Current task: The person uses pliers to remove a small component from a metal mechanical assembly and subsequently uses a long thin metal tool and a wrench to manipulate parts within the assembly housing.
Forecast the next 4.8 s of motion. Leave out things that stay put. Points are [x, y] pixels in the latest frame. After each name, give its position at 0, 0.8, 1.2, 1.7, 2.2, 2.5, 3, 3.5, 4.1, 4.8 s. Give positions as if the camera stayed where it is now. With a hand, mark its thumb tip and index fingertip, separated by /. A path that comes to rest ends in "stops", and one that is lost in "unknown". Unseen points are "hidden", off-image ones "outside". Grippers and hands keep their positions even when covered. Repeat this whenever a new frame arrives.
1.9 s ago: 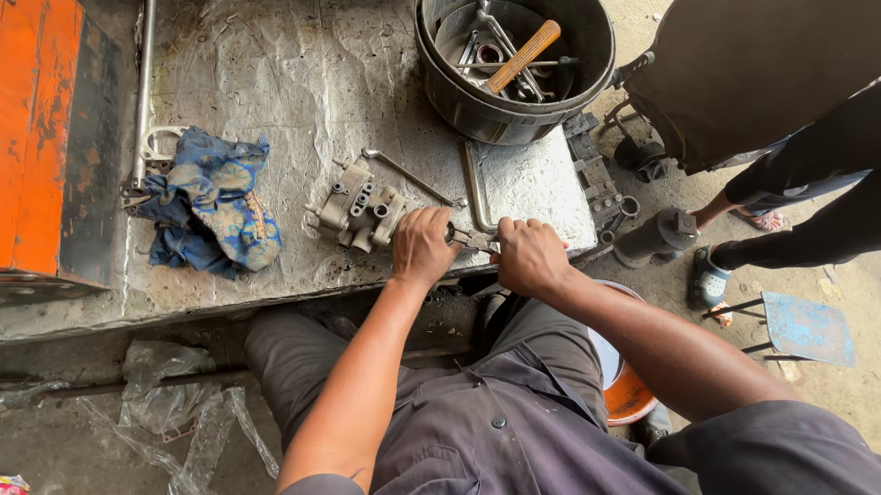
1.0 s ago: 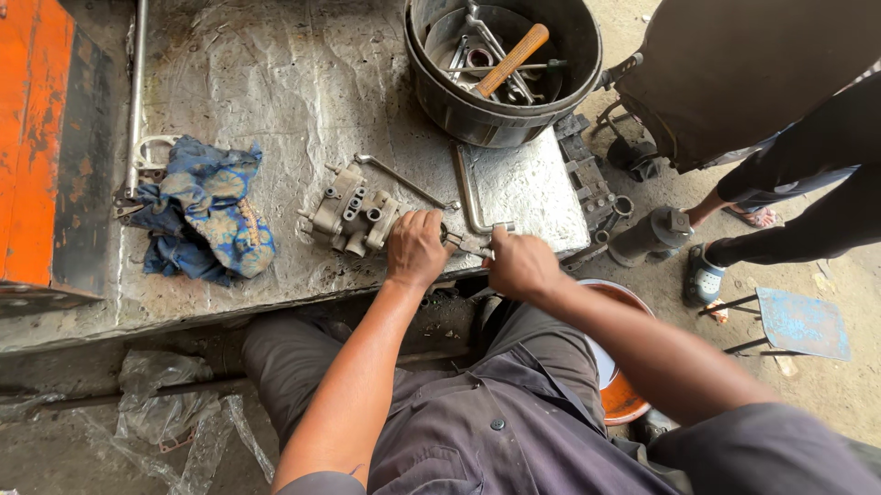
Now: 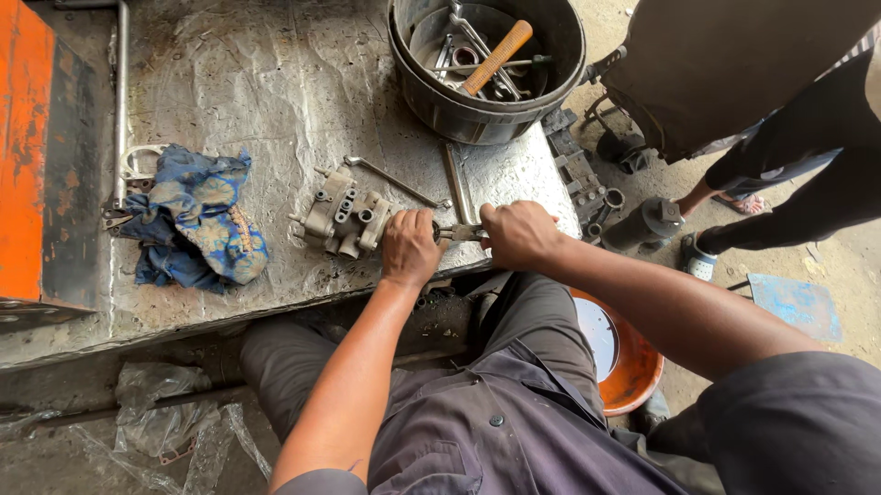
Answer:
red-handled pliers: [472, 232] [465, 250] [471, 233] [468, 235] [472, 234] [471, 235] [480, 235] stops
left hand: [455, 240]/[427, 216] [432, 225]/[426, 219] [452, 236]/[426, 215] [442, 236]/[427, 219] [450, 253]/[441, 205] [448, 241]/[450, 225] [447, 254]/[431, 195] [447, 228]/[422, 210] [455, 231]/[427, 209] [445, 238]/[432, 200]
right hand: [487, 240]/[500, 228] [476, 262]/[491, 257] [484, 245]/[500, 232] [480, 254]/[492, 223] [483, 249]/[497, 230] [481, 250]/[492, 229] [487, 248]/[506, 226] [485, 251]/[502, 234] [490, 242]/[507, 229] [487, 249]/[495, 219]

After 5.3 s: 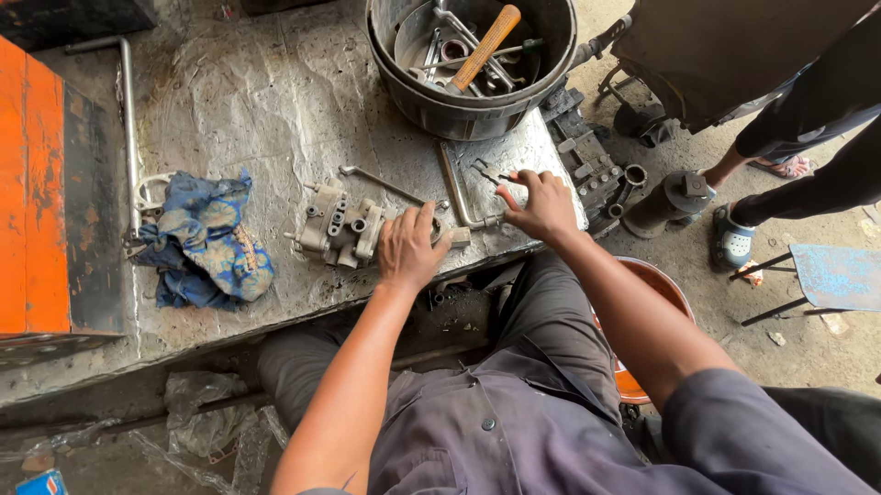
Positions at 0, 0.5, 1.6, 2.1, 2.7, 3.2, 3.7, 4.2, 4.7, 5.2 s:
small cylindrical metal valve housing: [443, 234] [449, 216] [477, 220] [485, 233] [482, 244] [479, 247] [448, 239] [475, 249] [473, 240] [460, 233]
small round silver cap: hidden hidden [436, 242] [432, 251] [428, 259] [432, 258] hidden hidden hidden [609, 288]
left hand: [449, 239]/[426, 203] [418, 207]/[420, 210] [424, 214]/[446, 222] [415, 226]/[441, 224] [429, 236]/[439, 235] [432, 237]/[441, 231] [474, 256]/[444, 225] [509, 260]/[469, 225] [501, 248]/[478, 231] [483, 240]/[467, 232]
right hand: [497, 198]/[517, 176] [482, 216]/[492, 192] [496, 197]/[464, 209] [494, 210]/[479, 226] [495, 223]/[479, 234] [494, 228]/[475, 240] [468, 221]/[440, 230] [470, 242]/[455, 239] [473, 225]/[465, 233] [601, 264]/[608, 275]

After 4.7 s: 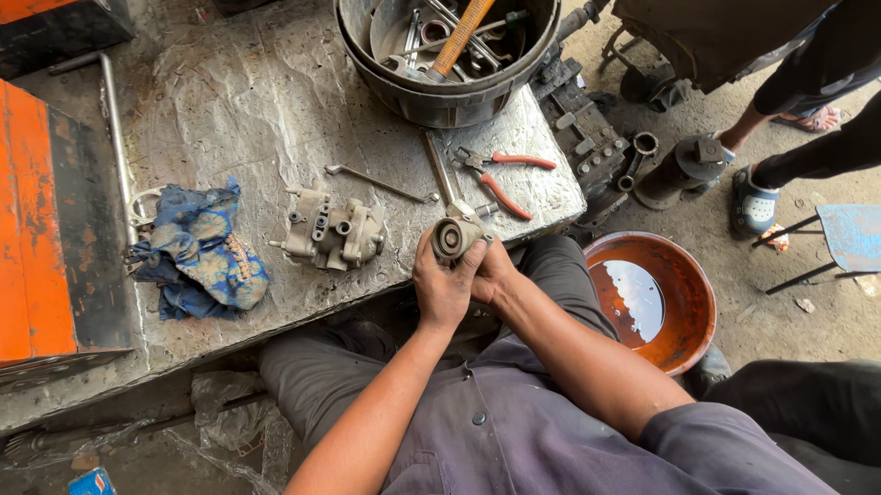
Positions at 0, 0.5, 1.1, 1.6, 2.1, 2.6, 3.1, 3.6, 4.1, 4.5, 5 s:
small cylindrical metal valve housing: [456, 237] [443, 230] [415, 251] [433, 262] [430, 266] [437, 262] [432, 240] [429, 243] [433, 217] [467, 194] [500, 208]
left hand: [483, 244]/[462, 226] [466, 236]/[452, 227] [441, 258]/[422, 250] [455, 276]/[429, 250] [435, 277]/[425, 246] [438, 280]/[424, 248] [394, 231]/[427, 222] [389, 240]/[416, 247] [404, 273]/[418, 283] [438, 260]/[424, 252] [458, 248]/[435, 229]
right hand: [461, 217]/[453, 226] [604, 244]/[612, 256] [628, 298]/[619, 297] [619, 221]/[611, 218] [440, 271]/[443, 260] [435, 271]/[447, 239] [429, 270]/[433, 235] [438, 255]/[444, 219] [452, 236]/[451, 203] [485, 204]/[492, 175] [530, 219]/[522, 228]

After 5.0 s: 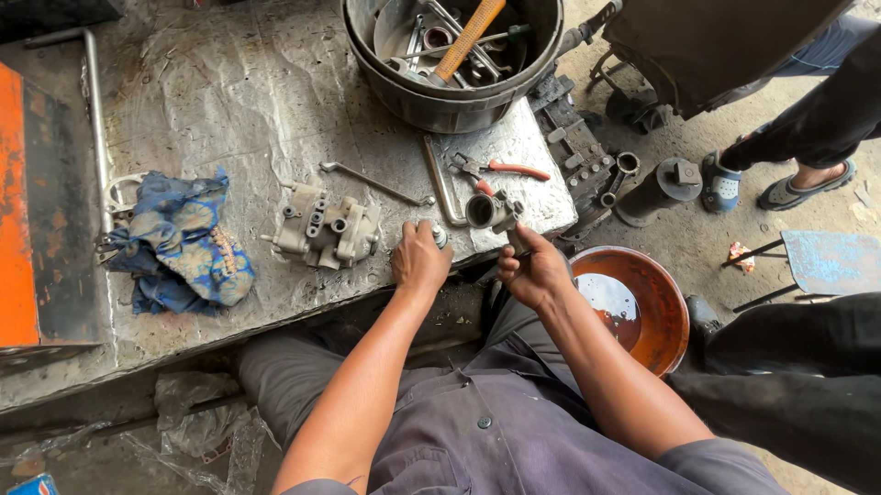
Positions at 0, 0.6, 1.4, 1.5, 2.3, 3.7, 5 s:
small cylindrical metal valve housing: [493, 212] [469, 224] [418, 214] stops
metal piston with spring: [438, 237] [396, 233] [427, 254] [430, 255] [475, 262] [604, 278] [474, 262]
left hand: [449, 250]/[427, 230] [409, 236]/[410, 235] [444, 267]/[438, 241] [449, 268]/[444, 242] [456, 251]/[475, 261] [419, 280]/[428, 283] [464, 259]/[471, 256]
right hand: [522, 224]/[514, 233] [498, 229]/[487, 237] [462, 258]/[448, 241] [462, 262]/[451, 241] [492, 264]/[483, 252] [620, 275]/[614, 276] [521, 238]/[520, 231]

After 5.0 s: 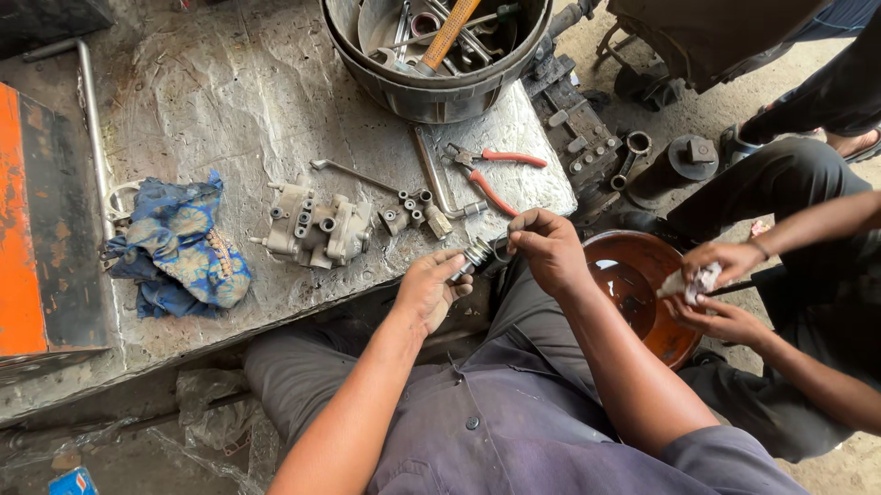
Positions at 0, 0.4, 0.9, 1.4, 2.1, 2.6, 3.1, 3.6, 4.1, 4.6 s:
small cylindrical metal valve housing: [414, 212] [414, 212] [414, 212] [446, 208] [449, 237] [448, 240] [451, 241] [470, 244] [534, 254] [677, 262]
metal piston with spring: [471, 260] [457, 262] [522, 254] [614, 251] [473, 251] [465, 248] [467, 248] [473, 253] [544, 262] [684, 263]
thin black O-ring: [502, 249] [513, 221] [524, 192] stops
left hand: [460, 258]/[468, 254] [446, 260]/[452, 256] [474, 260]/[477, 260] [416, 214]/[415, 191] [438, 216]/[450, 224] [437, 218]/[451, 228] [442, 221]/[457, 231] [456, 223]/[467, 236] [517, 238]/[515, 270] [418, 270]/[423, 274]
right hand: [517, 234]/[516, 227] [517, 181]/[520, 174] [537, 255]/[532, 244] [630, 258]/[613, 264] [460, 269]/[475, 231] [458, 267]/[464, 234] [462, 266]/[471, 240] [469, 261]/[485, 221] [547, 261]/[525, 226] [691, 256]/[668, 254]

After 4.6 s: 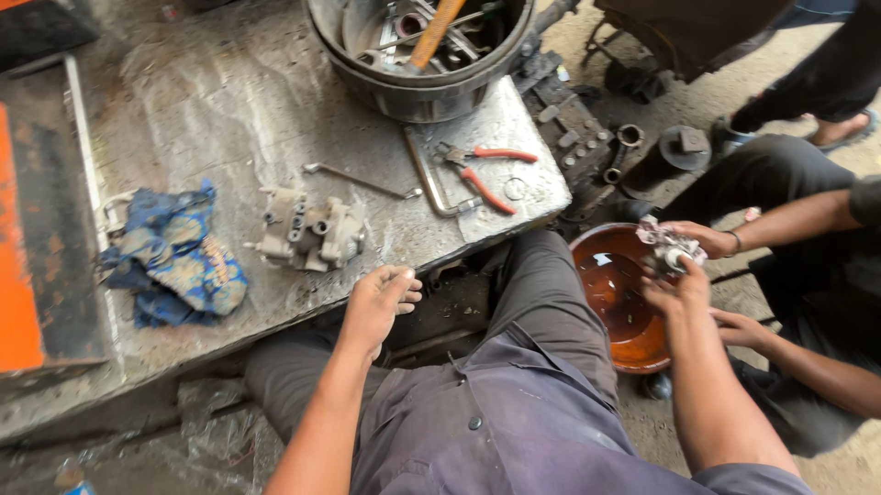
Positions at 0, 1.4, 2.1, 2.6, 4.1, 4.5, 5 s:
small cylindrical metal valve housing: [666, 256] [611, 374] stops
large grey metal valve body: [308, 230] [313, 249] [312, 256] [334, 218] [316, 243] [315, 235] [315, 228]
long thin offset ring wrench: [362, 182] [362, 182] [362, 182] [362, 182] [349, 191] [361, 185] [383, 229]
left hand: [408, 272]/[414, 277] [295, 254]/[262, 256] [285, 263]/[279, 251] [342, 256]/[302, 231] [347, 274]/[294, 214] [354, 258]/[274, 206] [354, 245]/[276, 190]
right hand: [681, 250]/[658, 249] [437, 281]/[441, 244] [351, 311]/[349, 245] [369, 252]/[377, 218] [384, 206]/[379, 195] [387, 206]/[389, 194] [403, 255]/[394, 228]

